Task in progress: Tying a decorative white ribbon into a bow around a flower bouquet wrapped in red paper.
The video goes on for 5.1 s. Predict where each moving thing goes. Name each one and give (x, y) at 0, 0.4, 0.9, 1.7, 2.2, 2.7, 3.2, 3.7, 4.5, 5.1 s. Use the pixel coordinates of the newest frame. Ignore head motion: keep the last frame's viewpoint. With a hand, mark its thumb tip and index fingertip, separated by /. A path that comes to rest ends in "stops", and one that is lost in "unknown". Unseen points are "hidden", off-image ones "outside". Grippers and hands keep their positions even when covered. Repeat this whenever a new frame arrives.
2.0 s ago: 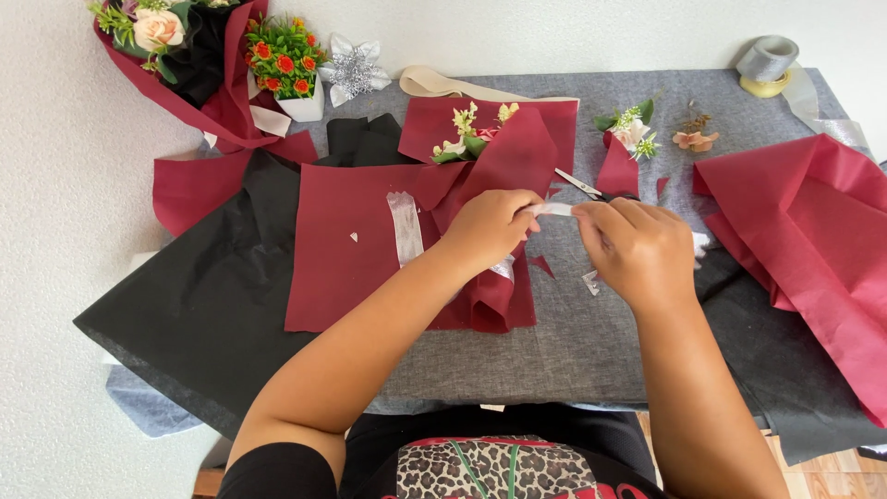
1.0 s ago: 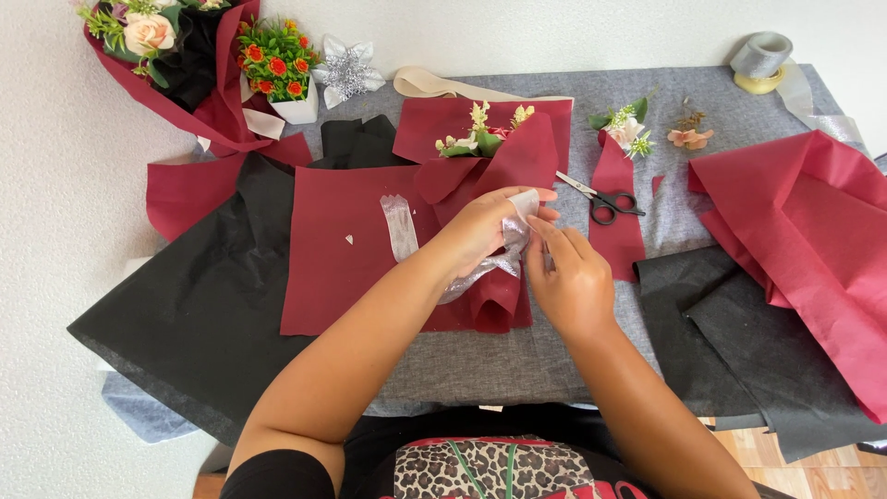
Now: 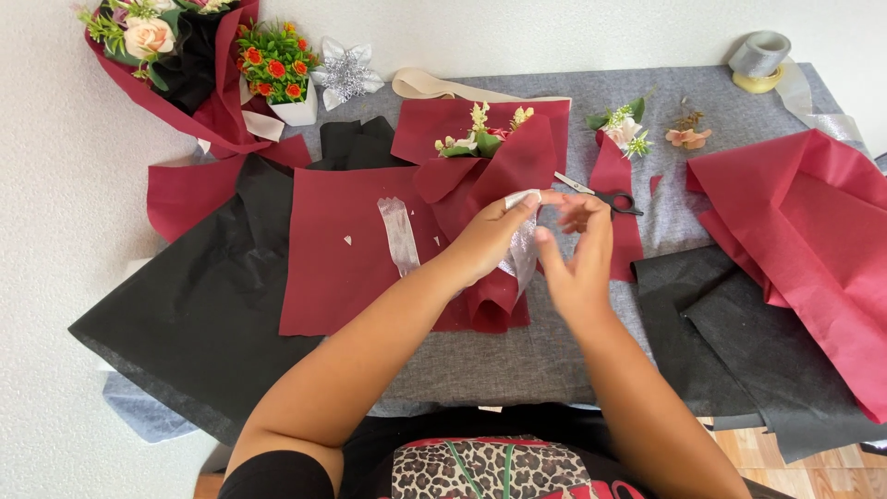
white ribbon: (518, 252) (520, 252) (516, 256) (507, 262) (507, 262) (489, 261) (481, 260) (491, 256) stops
left hand: (547, 190)/(555, 185) (548, 194)/(560, 190) (555, 192)/(563, 212) (526, 183)/(549, 198) (529, 181)/(553, 193) (467, 281)/(447, 260) (450, 291)/(437, 271) (480, 208)/(490, 195) (470, 219)/(474, 189) (479, 220)/(493, 191)
right hand: (542, 227)/(568, 205) (519, 233)/(519, 230) (521, 234)/(510, 229) (515, 225)/(512, 230) (515, 216)/(498, 219) (524, 214)/(509, 216) (518, 220)/(502, 212) (517, 222)/(501, 204) (530, 215)/(515, 216) (523, 220)/(511, 218)

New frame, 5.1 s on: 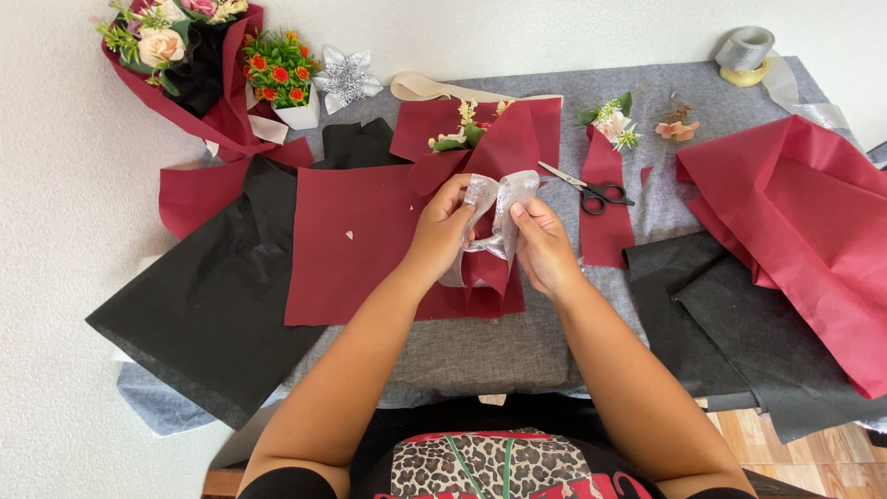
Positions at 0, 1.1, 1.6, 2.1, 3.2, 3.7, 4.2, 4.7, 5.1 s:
white ribbon: (486, 243) (495, 233) (484, 226) (489, 227) (498, 223) (501, 224) (506, 225) (504, 232) (502, 236)
left hand: (471, 209)/(483, 181) (489, 212)/(506, 197) (465, 191)/(483, 211) (486, 203)/(504, 205) (483, 225)/(473, 218) (477, 220)/(475, 219) (494, 226)/(499, 216) (488, 236)/(494, 210) (489, 234)/(504, 217)
right hand: (514, 209)/(503, 208) (494, 214)/(494, 223) (489, 217)/(492, 215) (488, 218)/(497, 199) (503, 214)/(505, 208) (502, 207)/(506, 207) (501, 207)/(507, 215) (501, 209)/(504, 208) (517, 200)/(516, 224)

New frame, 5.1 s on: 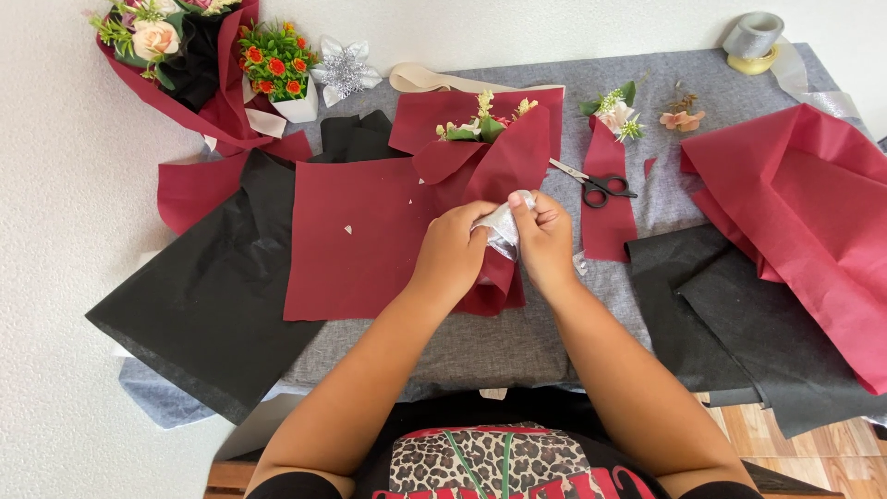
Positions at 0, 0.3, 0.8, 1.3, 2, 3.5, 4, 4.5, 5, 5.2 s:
white ribbon: (502, 230) (498, 231) (499, 234) (501, 235) (472, 232) (475, 239) (476, 234) (479, 232) (455, 239) (453, 240)
left hand: (488, 229)/(504, 211) (493, 238)/(488, 209) (496, 237)/(505, 216) (480, 236)/(492, 238) (427, 234)/(426, 240) (475, 262)/(473, 247) (472, 255)/(469, 241) (466, 247)/(468, 243) (438, 247)/(434, 240) (432, 237)/(426, 238)
right hand: (517, 193)/(515, 218) (518, 193)/(516, 217) (508, 197)/(511, 220) (514, 200)/(515, 230) (523, 222)/(528, 248) (469, 228)/(470, 222) (473, 215)/(471, 216) (495, 187)/(495, 188) (464, 254)/(459, 228) (463, 254)/(457, 230)

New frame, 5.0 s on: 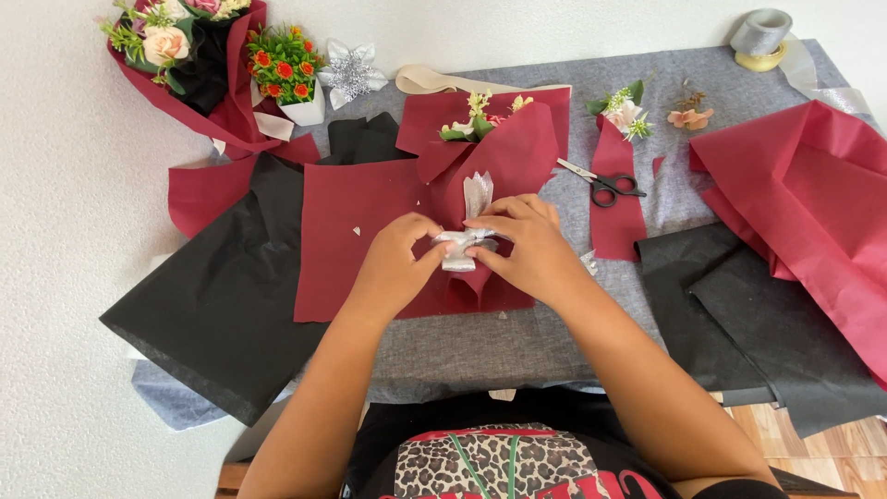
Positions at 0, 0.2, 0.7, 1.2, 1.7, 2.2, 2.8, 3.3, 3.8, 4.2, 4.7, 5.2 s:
white ribbon: (467, 238) (465, 239) (461, 238) (473, 233) (475, 239) (470, 240) (491, 223) (499, 189) (545, 185) (490, 195) (454, 179) (462, 190)
flower bouquet wrapped in red paper: (486, 171) (486, 171) (486, 171) (486, 171) (486, 171) (486, 171) (493, 131) (479, 87) (555, 85) (507, 100) (502, 98) (505, 105)
left hand: (450, 247)/(446, 240) (445, 237)/(438, 238) (430, 240)/(401, 216) (443, 247)/(439, 231) (416, 249)/(424, 247) (396, 242)/(409, 235) (485, 214)/(464, 194) (479, 167)/(463, 145) (502, 190)/(486, 154) (495, 216)/(478, 172) (437, 172)/(481, 171) (452, 198)/(475, 189)
right hand: (475, 254)/(470, 227) (475, 253)/(468, 230) (471, 256)/(467, 217) (515, 242)/(512, 247) (528, 242)/(526, 247) (539, 228)/(525, 245) (498, 236)/(532, 182) (495, 199)/(514, 158) (557, 190)/(538, 168) (498, 212)/(536, 166) (512, 189)/(515, 181) (518, 187)/(522, 184)

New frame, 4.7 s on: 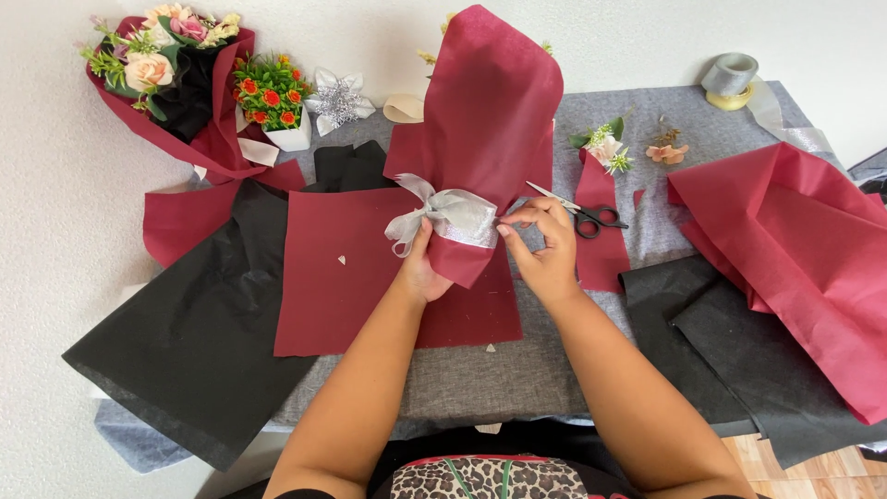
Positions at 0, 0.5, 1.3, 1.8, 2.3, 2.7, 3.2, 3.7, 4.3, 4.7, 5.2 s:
white ribbon: (441, 212) (448, 222) (478, 228) (537, 221) (497, 233) (495, 244) (469, 259) (475, 262) (476, 274) stops
flower bouquet wrapped in red paper: (488, 136) (490, 141) (486, 138) (496, 136) (499, 139) (479, 153) (507, 173) (512, 174) (519, 176) (521, 181) (525, 185)
left hand: (424, 205)/(466, 204) (437, 230)/(461, 219) (480, 250)/(447, 193) (464, 223)/(460, 200) (466, 224)/(459, 195) (482, 247)/(460, 196) (482, 254)/(458, 195) (477, 251)/(459, 200) (478, 265)/(472, 211) (474, 264)/(472, 212) (482, 267)/(466, 207)
right hand: (498, 225)/(501, 217) (504, 222)/(508, 220) (487, 239)/(501, 204) (541, 208)/(507, 207) (491, 240)/(496, 217) (481, 259)/(494, 206) (568, 193)/(665, 163) (574, 186)/(581, 199) (573, 198)/(642, 163) (582, 193)/(602, 209) (596, 183)/(602, 191)

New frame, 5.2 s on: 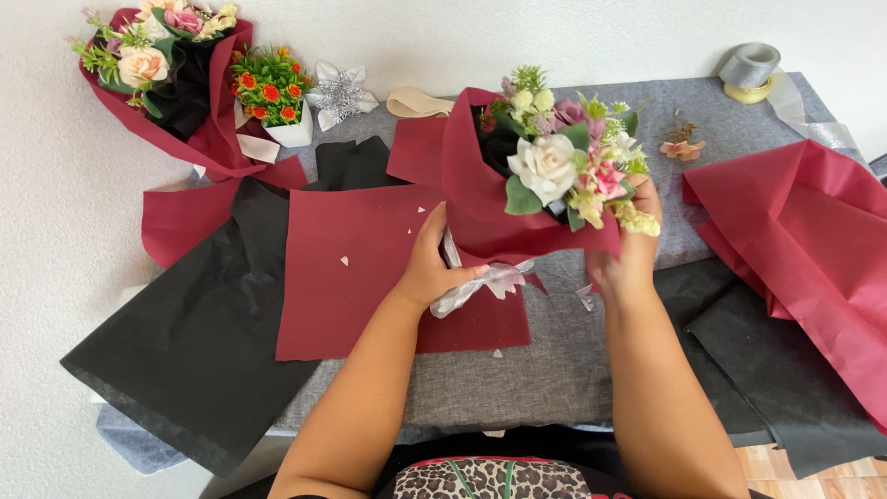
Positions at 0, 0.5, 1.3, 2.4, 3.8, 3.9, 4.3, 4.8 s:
white ribbon: (481, 279) (473, 278) (470, 280) (481, 269) (481, 252) (480, 251) (516, 225) (460, 243)
flower bouquet wrapped in red paper: (535, 187) (541, 198) (539, 197) (524, 177) (471, 161) (463, 162) (506, 136) (436, 161)
left hand: (489, 272)/(472, 209) (482, 276)/(466, 198) (483, 281)/(467, 210) (481, 259)/(469, 202) (469, 230)/(458, 192) (465, 226)/(454, 194) (467, 224)/(451, 190) (447, 219)/(470, 218)
right hand: (610, 185)/(616, 193) (614, 176)/(607, 178) (591, 177)/(586, 182) (612, 195)/(571, 202) (479, 263)/(520, 186) (469, 278)/(512, 181) (510, 250)/(514, 218) (472, 285)/(499, 202)

